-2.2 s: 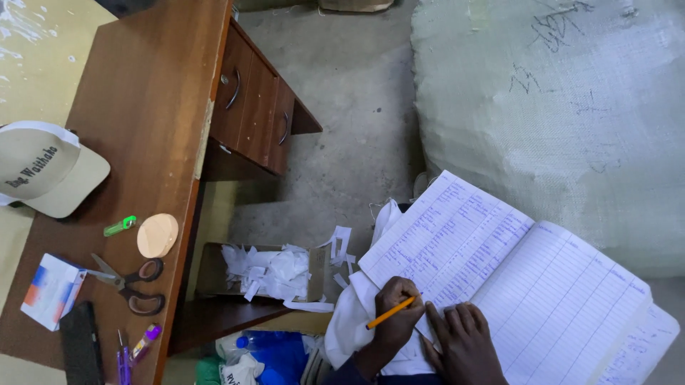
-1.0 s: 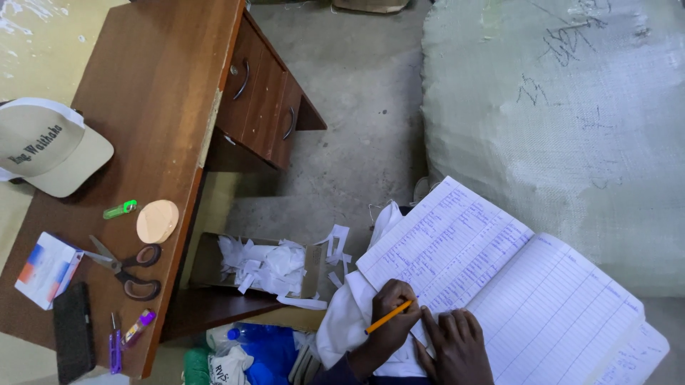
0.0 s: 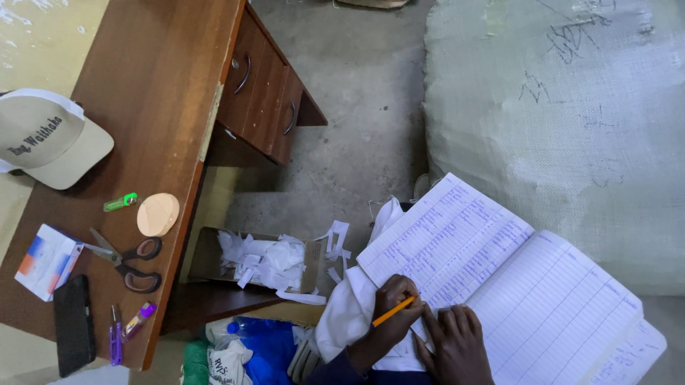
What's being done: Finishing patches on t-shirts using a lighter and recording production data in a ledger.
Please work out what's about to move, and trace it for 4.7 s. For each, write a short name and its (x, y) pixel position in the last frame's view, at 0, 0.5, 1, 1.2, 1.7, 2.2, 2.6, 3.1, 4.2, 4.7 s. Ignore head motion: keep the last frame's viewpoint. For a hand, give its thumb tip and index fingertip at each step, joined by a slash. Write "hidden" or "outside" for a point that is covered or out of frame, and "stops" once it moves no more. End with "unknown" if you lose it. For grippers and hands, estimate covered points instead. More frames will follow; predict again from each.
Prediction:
orange pen: (394, 310) (371, 300) (431, 276) (464, 304) (473, 317) hidden hidden hidden hidden hidden
black ledger book with red spine: (499, 278) (498, 282) (500, 298) (496, 304) (513, 316) (469, 292) (458, 290) (457, 293) (424, 302) (179, 187)
left hand: (415, 301)/(413, 299) (405, 292)/(400, 287) (435, 312)/(432, 278) (447, 326)/(453, 299) (450, 347)/(457, 331) (441, 354)/(438, 355) (414, 354)/(410, 364) (384, 310)/(389, 313) (361, 293)/(363, 281) (190, 228)/(180, 219)
right hand: (415, 335)/(425, 305) (414, 337)/(424, 304) (449, 343)/(460, 314) (565, 332)/(606, 320) (657, 363)/(684, 359) (480, 269)/(516, 225) (456, 263)/(471, 227) (449, 266)/(464, 231) (508, 304)/(515, 273) (444, 282)/(465, 248)

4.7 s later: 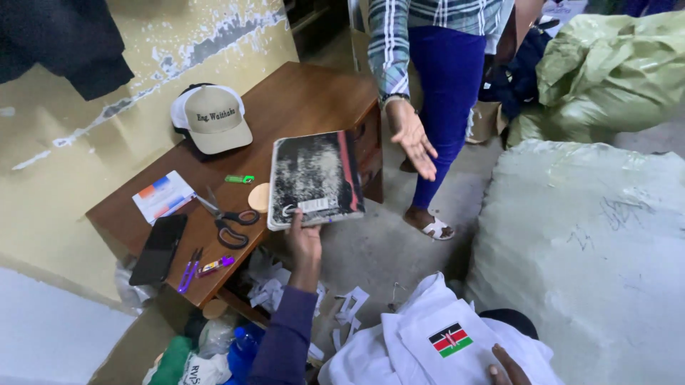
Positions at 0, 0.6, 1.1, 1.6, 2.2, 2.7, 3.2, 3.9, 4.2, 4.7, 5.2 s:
black ledger book with red spine: (315, 179) (299, 155) stops
stack of white Kenyan flag patches: (447, 338) (447, 338) (447, 338) (451, 337) (467, 358) (481, 376) (507, 383) (475, 367) (465, 353) (468, 349) (467, 334)
left hand: (299, 211)/(291, 203) (339, 272)/(345, 292) (373, 327)/(376, 331) (431, 321)/(421, 311) (433, 352)/(426, 334) (454, 359)/(437, 334) (425, 330)/(418, 333) (430, 326)/(441, 318) (420, 324)/(423, 310) (434, 362)/(435, 321) (433, 336)/(429, 303)
right hand: (476, 355)/(503, 332) (393, 156)/(426, 150) (446, 242)/(473, 222) outside (488, 366)/(523, 358) (503, 381)/(517, 367) outside/(531, 381) (503, 374)/(512, 359) (492, 357)/(512, 338) (477, 375)/(495, 366) (473, 360)/(497, 352)

